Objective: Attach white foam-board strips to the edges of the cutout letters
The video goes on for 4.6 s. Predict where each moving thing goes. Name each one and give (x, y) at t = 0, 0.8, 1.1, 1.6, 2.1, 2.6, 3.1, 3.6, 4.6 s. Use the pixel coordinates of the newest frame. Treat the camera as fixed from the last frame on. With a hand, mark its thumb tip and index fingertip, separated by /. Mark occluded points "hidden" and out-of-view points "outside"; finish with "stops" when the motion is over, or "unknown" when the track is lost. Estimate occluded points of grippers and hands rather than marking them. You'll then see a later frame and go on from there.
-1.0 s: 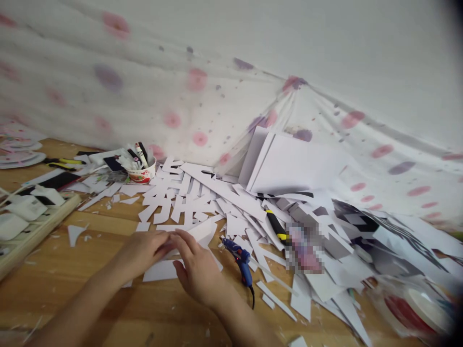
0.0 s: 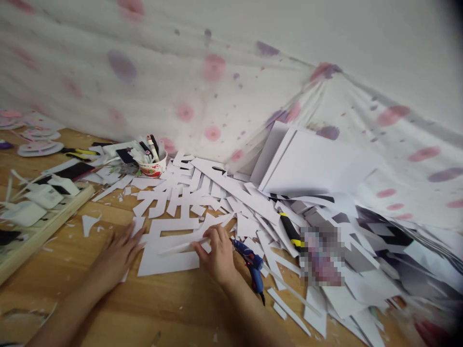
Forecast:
white foam-board strip: (198, 236) (180, 246) (178, 246) stops
left hand: (140, 246)/(144, 229) (142, 252)/(144, 250) (140, 253)/(141, 253) (139, 254)/(142, 253) (140, 252)/(143, 253) (142, 252)/(145, 253) (144, 256)/(145, 255) stops
right hand: (194, 241)/(202, 238) (178, 242)/(187, 239) (175, 242)/(185, 240) (175, 242)/(185, 239) (175, 241)/(185, 238) (175, 243)/(185, 241) (174, 244)/(185, 243) (175, 247)/(186, 246) (176, 249)/(186, 248)

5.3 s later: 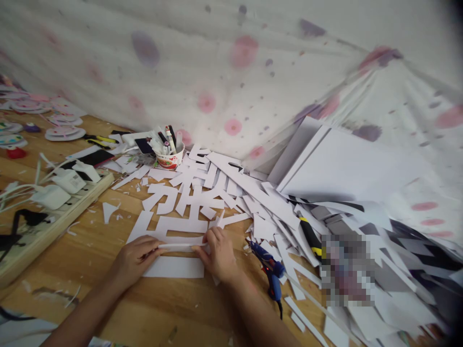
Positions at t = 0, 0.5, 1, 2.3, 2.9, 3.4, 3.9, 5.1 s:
white foam-board strip: (192, 245) (192, 245) (194, 243) (192, 244) (191, 245) (191, 240) (203, 246) (203, 248)
left hand: (161, 249)/(165, 247) (162, 249)/(166, 247) (162, 251)/(165, 247) (163, 249)/(161, 250) (163, 249)/(162, 251) (202, 232)/(203, 224) (208, 250)/(210, 232) (199, 251)/(213, 238)

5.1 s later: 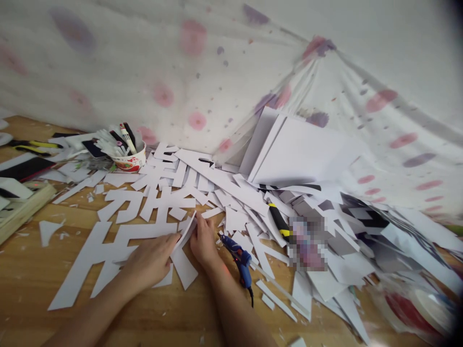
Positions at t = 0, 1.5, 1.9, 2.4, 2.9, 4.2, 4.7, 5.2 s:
white foam-board strip: (171, 254) (171, 252) (173, 250) (175, 249) (176, 247) (177, 246) (178, 247) (170, 249)
left hand: (165, 258)/(181, 240) (164, 256)/(182, 242) (165, 255)/(182, 244) (167, 256)/(182, 246) (177, 248)/(179, 250) (176, 247)/(178, 251) (176, 248)/(177, 251) (197, 214)/(196, 207)

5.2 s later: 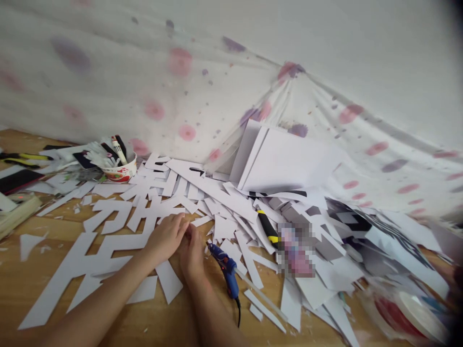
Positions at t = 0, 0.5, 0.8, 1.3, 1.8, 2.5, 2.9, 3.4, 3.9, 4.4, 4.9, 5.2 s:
white foam-board strip: (156, 258) (158, 257) (157, 258) (158, 258) (149, 259) (147, 262) (147, 262) (133, 267) (134, 267) (134, 266) (139, 262) (133, 262)
left hand: (185, 222)/(184, 215) (182, 216)/(184, 209) (183, 216)/(184, 209) (169, 226)/(169, 218) (152, 233)/(155, 223) (147, 225)/(151, 224) (124, 230)/(129, 226) (93, 257)/(109, 253) (101, 280)/(111, 269) (100, 278)/(113, 267) (115, 272)/(125, 254) (119, 271)/(122, 256)
right hand: (188, 234)/(186, 224) (189, 236)/(185, 229) (189, 238)/(185, 228) (187, 246)/(184, 227) (188, 247)/(181, 231) (188, 247)/(184, 229) (191, 242)/(192, 224) (126, 280)/(131, 265) (127, 274)/(138, 271) (128, 274)/(137, 272) (132, 271)/(140, 266) (131, 268)/(135, 265)

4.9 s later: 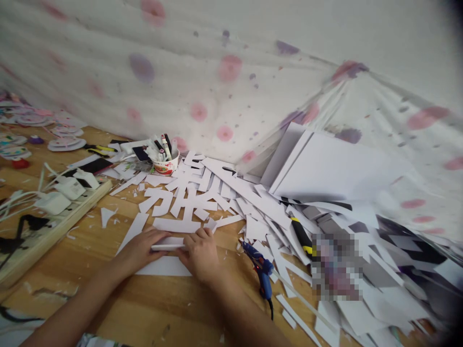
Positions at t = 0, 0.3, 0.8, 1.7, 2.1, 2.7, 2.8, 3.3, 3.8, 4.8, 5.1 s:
white foam-board strip: (182, 245) (177, 244) (177, 243) (177, 243) (177, 244) (177, 243) (177, 241) (180, 243) (178, 242) (193, 239) (197, 239)
left hand: (165, 249)/(171, 236) (168, 249)/(168, 237) (169, 247)/(168, 237) (160, 230)/(169, 227) (160, 231)/(171, 227) (163, 215)/(174, 218) (174, 210)/(180, 212) (189, 213)/(187, 205) (185, 212)/(183, 203) (196, 213)/(192, 203) (203, 212)/(198, 201)
right hand: (178, 251)/(184, 248) (176, 248)/(180, 247) (176, 247)/(181, 246) (172, 250)/(181, 244) (167, 247)/(180, 245) (167, 248)/(180, 243) (166, 248)/(180, 242) (168, 245)/(180, 239) (166, 245)/(181, 241) (194, 241)/(193, 233) (201, 243)/(195, 225)

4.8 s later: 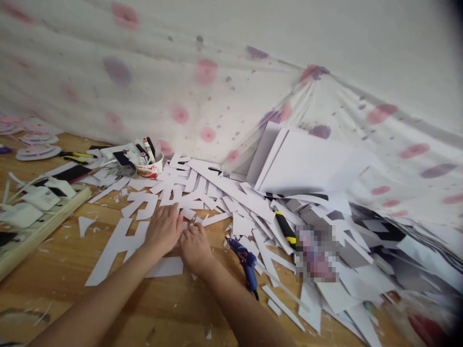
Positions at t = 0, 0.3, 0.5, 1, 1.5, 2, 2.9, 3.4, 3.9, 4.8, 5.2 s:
white foam-board strip: (179, 241) (182, 240) (182, 242) (183, 242) (182, 243) (162, 246) (159, 253) (162, 251) (161, 253) (165, 250) (160, 259)
white foam-board cutout character: (147, 247) (147, 247) (147, 247) (147, 247) (147, 247) (133, 244) (133, 243) (143, 232) (144, 233) (149, 226) (145, 233)
left hand: (180, 215)/(177, 205) (187, 212)/(183, 202) (188, 213)/(183, 203) (199, 216)/(197, 206) (201, 217)/(199, 215) (182, 233)/(191, 211) (185, 240)/(191, 213) (183, 238)/(190, 218) (175, 243)/(185, 231) (178, 242)/(186, 230) (170, 230)/(171, 224)
right hand: (180, 242)/(179, 234) (186, 243)/(180, 226) (204, 238)/(198, 217) (201, 230)/(209, 212) (203, 227)/(207, 217) (198, 228)/(195, 220) (198, 232)/(189, 224) (196, 238)/(193, 221) (191, 241)/(191, 224) (194, 237)/(191, 224) (186, 251)/(187, 240)

